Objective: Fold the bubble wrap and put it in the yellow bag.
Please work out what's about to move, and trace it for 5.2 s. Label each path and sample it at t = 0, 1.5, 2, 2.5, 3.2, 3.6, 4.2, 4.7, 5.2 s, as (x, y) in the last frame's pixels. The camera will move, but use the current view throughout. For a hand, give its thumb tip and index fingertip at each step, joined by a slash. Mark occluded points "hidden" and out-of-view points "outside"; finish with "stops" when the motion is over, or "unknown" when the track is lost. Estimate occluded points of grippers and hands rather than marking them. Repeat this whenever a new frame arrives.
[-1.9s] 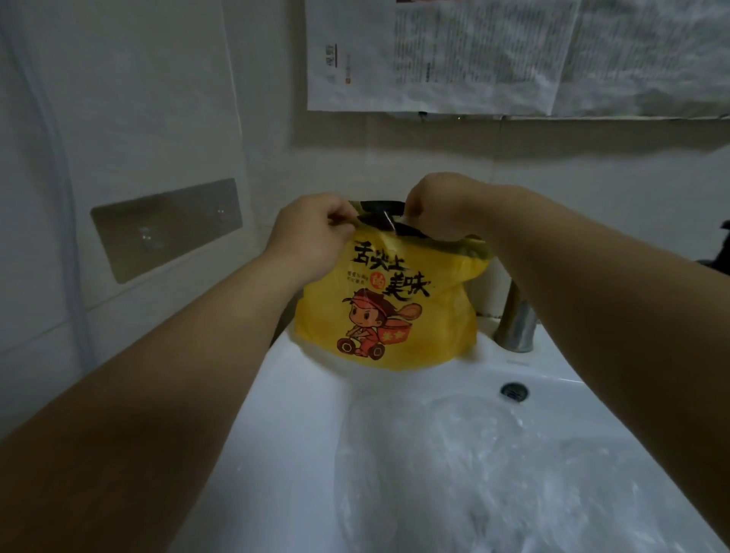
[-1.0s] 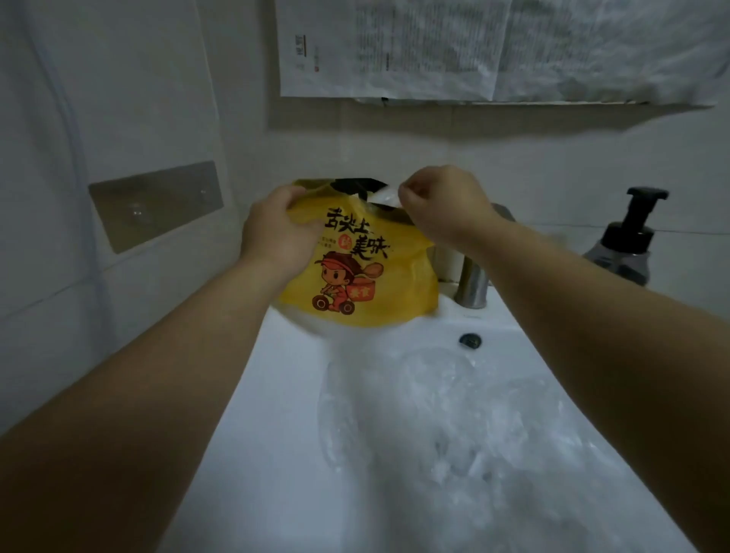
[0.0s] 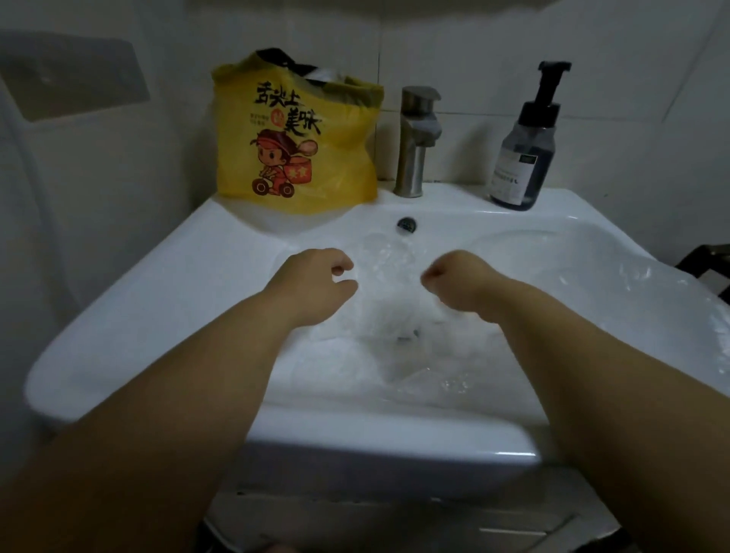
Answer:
clear bubble wrap piece: (386, 291) (364, 264) (365, 269) (363, 271) (364, 276) (388, 270) (379, 278) (372, 284) (383, 284)
left hand: (356, 277)/(351, 260) (382, 238)/(342, 183) (374, 233)/(355, 220) (335, 236)/(339, 217) (315, 243)/(332, 231) (333, 236)/(329, 240) (325, 208)/(342, 215) (332, 234)/(320, 243) (322, 286)/(323, 224)
right hand: (425, 275)/(427, 287) (395, 220)/(389, 226) (379, 206)/(362, 227) (394, 213)/(376, 201) (407, 237)/(402, 223) (428, 225)/(424, 233) (435, 176)/(383, 220) (431, 190)/(392, 221) (433, 232)/(435, 232)

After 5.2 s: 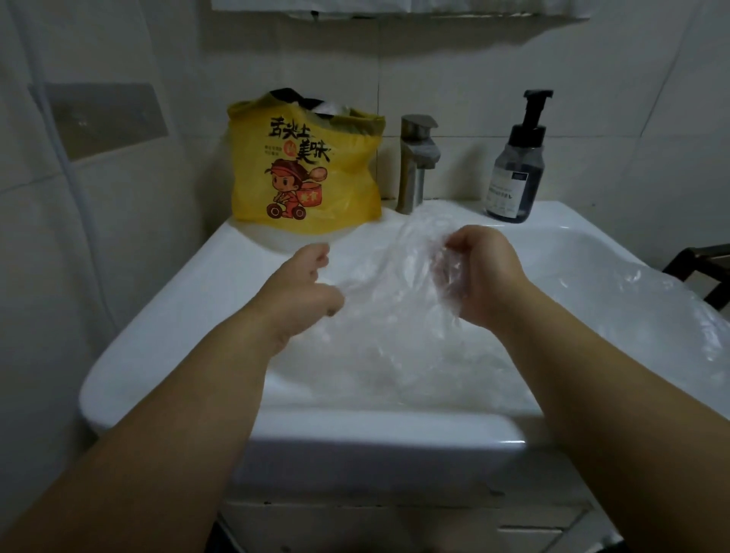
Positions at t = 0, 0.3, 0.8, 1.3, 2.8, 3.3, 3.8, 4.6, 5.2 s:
clear bubble wrap piece: (394, 296) (391, 309) (369, 279) (365, 290) (328, 236) (317, 246) (331, 254) (310, 261) (364, 270)
left hand: (338, 299)/(336, 243) (396, 285)/(383, 305) (313, 218)/(305, 205) (331, 262)/(323, 235) (312, 255)/(305, 246) (360, 265)/(363, 262) (363, 243)/(382, 242) (319, 249)/(320, 251) (359, 318)/(382, 278)
right hand: (438, 247)/(440, 246) (417, 250)/(420, 255) (428, 223)/(443, 218) (414, 287)/(418, 251) (393, 280)/(393, 257) (353, 289)/(366, 305) (343, 297)/(351, 313) (371, 298)/(348, 222) (367, 260)/(384, 264)

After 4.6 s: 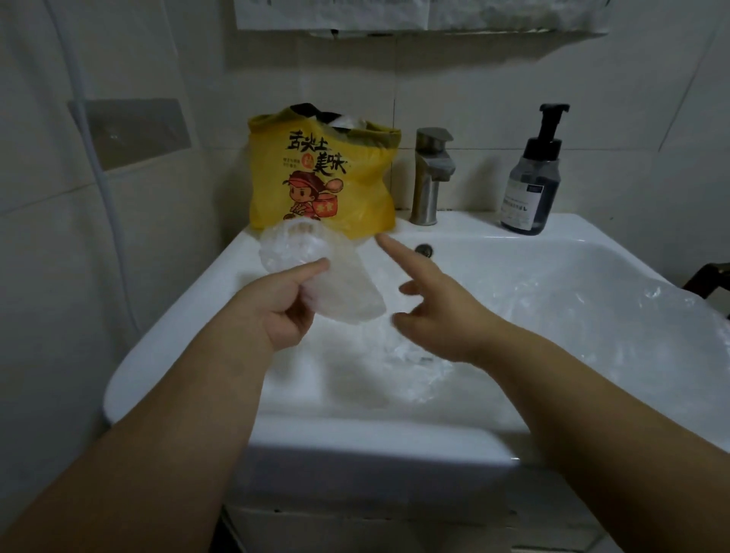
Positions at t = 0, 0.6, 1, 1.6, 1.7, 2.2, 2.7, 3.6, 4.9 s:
clear bubble wrap piece: (325, 271) (378, 281) (379, 309) (389, 264) (393, 269) (397, 290) (386, 287) (353, 249) (390, 282)
left hand: (335, 260)/(335, 262) (372, 328)/(397, 289) (393, 268)/(400, 272) (353, 276)/(371, 261) (357, 276)/(371, 261) (355, 279)/(372, 282) (380, 306)/(375, 274) (393, 240)/(398, 265) (374, 261)/(381, 279)
right hand: (385, 309)/(365, 235) (381, 272)/(398, 275) (378, 301)/(378, 294) (410, 267)/(406, 257) (413, 275)/(402, 261) (426, 232)/(408, 274) (392, 307)/(396, 250) (379, 272)/(380, 296) (408, 268)/(405, 281)

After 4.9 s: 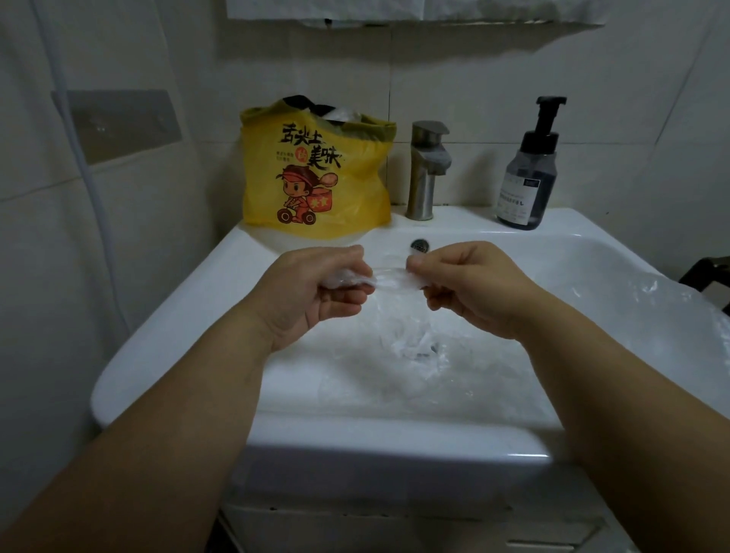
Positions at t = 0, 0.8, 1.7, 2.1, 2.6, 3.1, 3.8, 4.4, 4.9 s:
yellow printed bag: (316, 172) (316, 172) (316, 172) (319, 174) (315, 177) (319, 165) (327, 147) (336, 162) (336, 162)
clear bubble wrap piece: (386, 277) (329, 250) (349, 119) (322, 64) hidden hidden hidden hidden hidden
clear bubble wrap piece: hidden hidden (360, 311) (360, 311) (360, 311) (360, 311) (360, 311) (369, 313) (392, 278)
left hand: (369, 256)/(376, 274) (362, 232)/(399, 258) (316, 100)/(321, 120) (299, 111)/(295, 97) (284, 103)/(290, 101) (329, 159)/(273, 111) (326, 195)/(305, 157) (343, 305)/(333, 311) (377, 232)/(332, 228)
right hand: (404, 264)/(401, 277) (361, 280)/(358, 295) (375, 115)/(378, 128) (346, 53)/(346, 54) (320, 100)/(330, 117) (359, 110)/(356, 112) (383, 116)/(380, 94) (385, 286)/(383, 276) (409, 250)/(400, 258)

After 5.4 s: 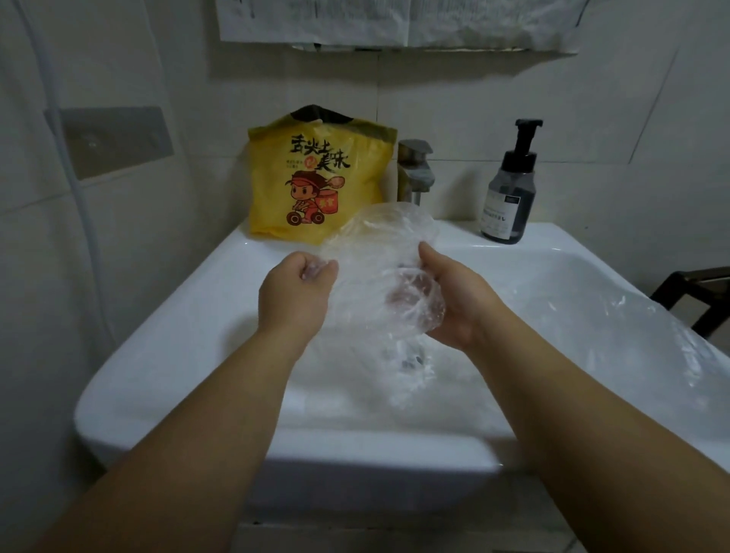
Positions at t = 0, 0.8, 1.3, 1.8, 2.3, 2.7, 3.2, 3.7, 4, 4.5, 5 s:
clear bubble wrap piece: (379, 274) (377, 276) (371, 287) (379, 283) (388, 283) (404, 249) (405, 270) (369, 333) (360, 305) (334, 282) (362, 274)
left hand: (331, 256)/(323, 275) (308, 237)/(303, 221) (331, 276)/(321, 273) (341, 265)/(315, 244) (366, 314)/(361, 304) (378, 301)/(385, 295) (381, 342)/(381, 342) (379, 306)/(383, 305) (352, 288)/(363, 280) (335, 284)/(336, 285) (348, 302)/(366, 267)
right hand: (413, 248)/(386, 265) (438, 249)/(435, 243) (412, 273)/(410, 274) (414, 255)/(413, 253) (415, 282)/(412, 264) (354, 274)/(344, 284) (390, 242)/(376, 254) (372, 261)/(349, 280) (363, 288)/(349, 281) (378, 307)/(358, 230) (360, 263)/(368, 274)

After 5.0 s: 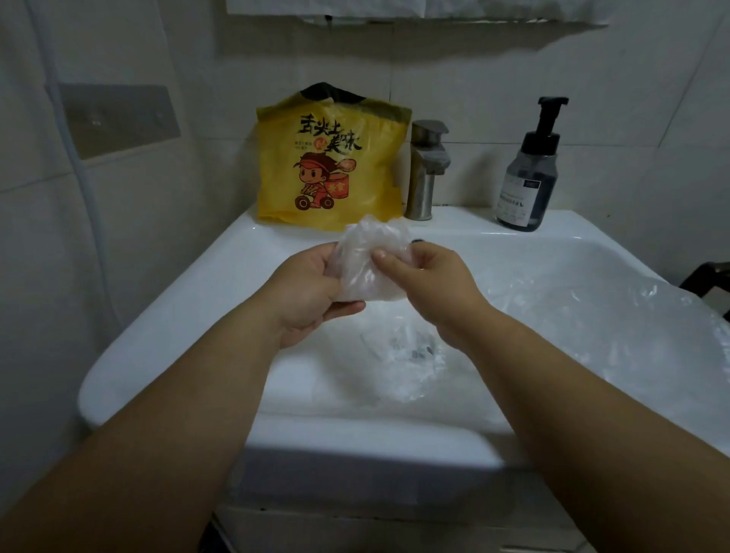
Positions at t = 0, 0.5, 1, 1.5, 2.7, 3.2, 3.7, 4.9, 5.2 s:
clear bubble wrap piece: (372, 260) (372, 297) (371, 257) (382, 268) (375, 269) (357, 245) (353, 257) (380, 266) (365, 245)
left hand: (357, 288)/(377, 251) (390, 272)/(396, 263) (351, 255)/(365, 249) (361, 269)/(371, 261) (358, 261)/(359, 265) (367, 219)/(383, 242) (343, 223)/(359, 252) (360, 267)/(365, 258) (354, 234)/(351, 227)
right hand: (371, 246)/(379, 259) (360, 286)/(357, 284) (381, 262)/(372, 255) (410, 261)/(399, 252) (392, 254)/(398, 275) (372, 260)/(363, 278) (370, 271)/(361, 280) (396, 269)/(394, 250) (383, 259)/(383, 278)

